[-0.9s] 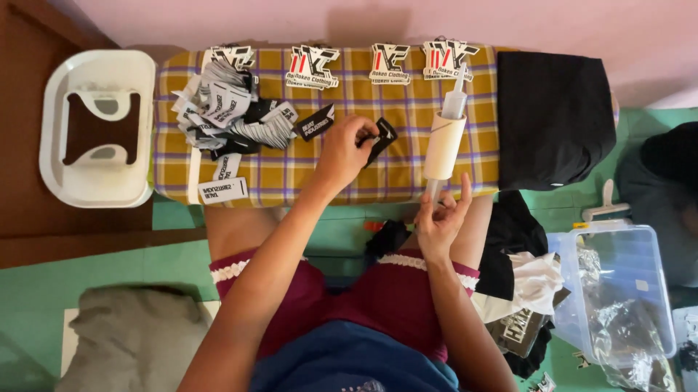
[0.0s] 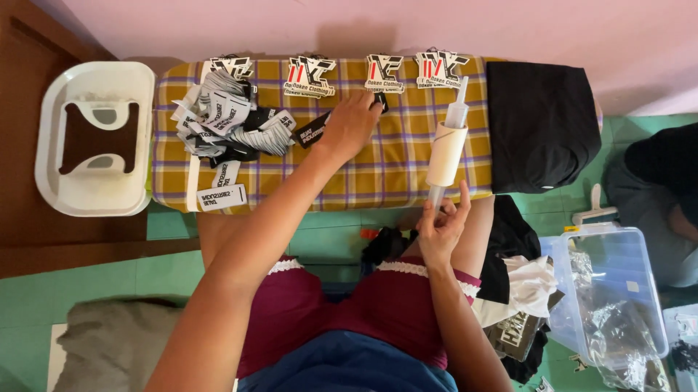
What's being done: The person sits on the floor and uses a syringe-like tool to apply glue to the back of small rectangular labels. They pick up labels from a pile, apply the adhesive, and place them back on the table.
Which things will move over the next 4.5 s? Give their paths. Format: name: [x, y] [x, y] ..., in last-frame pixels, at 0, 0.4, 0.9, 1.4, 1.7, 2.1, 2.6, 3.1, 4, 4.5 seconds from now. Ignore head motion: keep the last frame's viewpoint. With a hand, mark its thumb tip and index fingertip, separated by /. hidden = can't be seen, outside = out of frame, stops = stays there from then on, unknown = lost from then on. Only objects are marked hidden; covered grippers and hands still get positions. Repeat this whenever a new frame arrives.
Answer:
syringe-like tool with white roll: [446, 154] [445, 158] [446, 157] [448, 157] [433, 157] [360, 164] [382, 161] [415, 157] [395, 172] [403, 171]
black Bejat Industries label: [312, 131] [312, 131] [332, 143] [353, 156] [353, 161] [345, 175] [360, 177] stops
left hand: [371, 117]/[374, 112] [379, 139]/[381, 118] [333, 138]/[321, 118] [371, 165]/[363, 132] [356, 180]/[351, 173] [357, 207]/[347, 178] [355, 197]/[349, 179] stops
right hand: [431, 203]/[466, 184] [432, 205]/[465, 186] [433, 204]/[472, 186] [432, 202]/[471, 185] [419, 205]/[445, 185] [363, 211]/[354, 219] [387, 215]/[375, 218] [413, 214]/[407, 213] [399, 224]/[390, 219] [403, 222]/[412, 212]

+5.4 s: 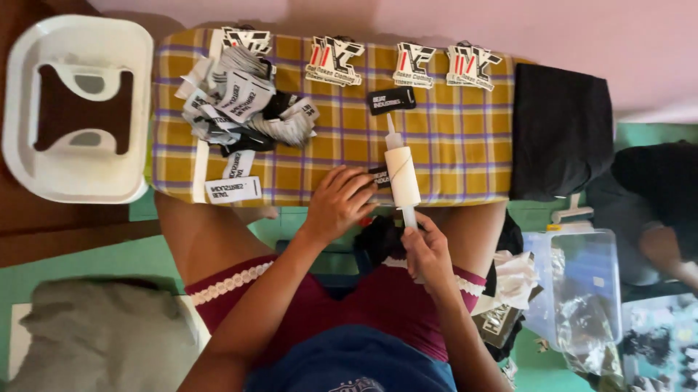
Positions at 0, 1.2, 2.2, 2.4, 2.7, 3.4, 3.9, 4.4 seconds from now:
syringe-like tool with white roll: [401, 176] [464, 173] [421, 157] [421, 157] [430, 157] [392, 173] [421, 176] [429, 176]
black Bejat Industries label: [381, 175] [392, 176] [391, 175] [392, 175] [396, 175] [398, 173] [390, 176] [392, 176]
right hand: [410, 228]/[403, 215] [445, 234]/[448, 220] [418, 215]/[425, 202] [421, 214]/[430, 199] [431, 213]/[440, 197] [396, 227]/[405, 210] [421, 235]/[428, 220] [433, 235]/[438, 216]

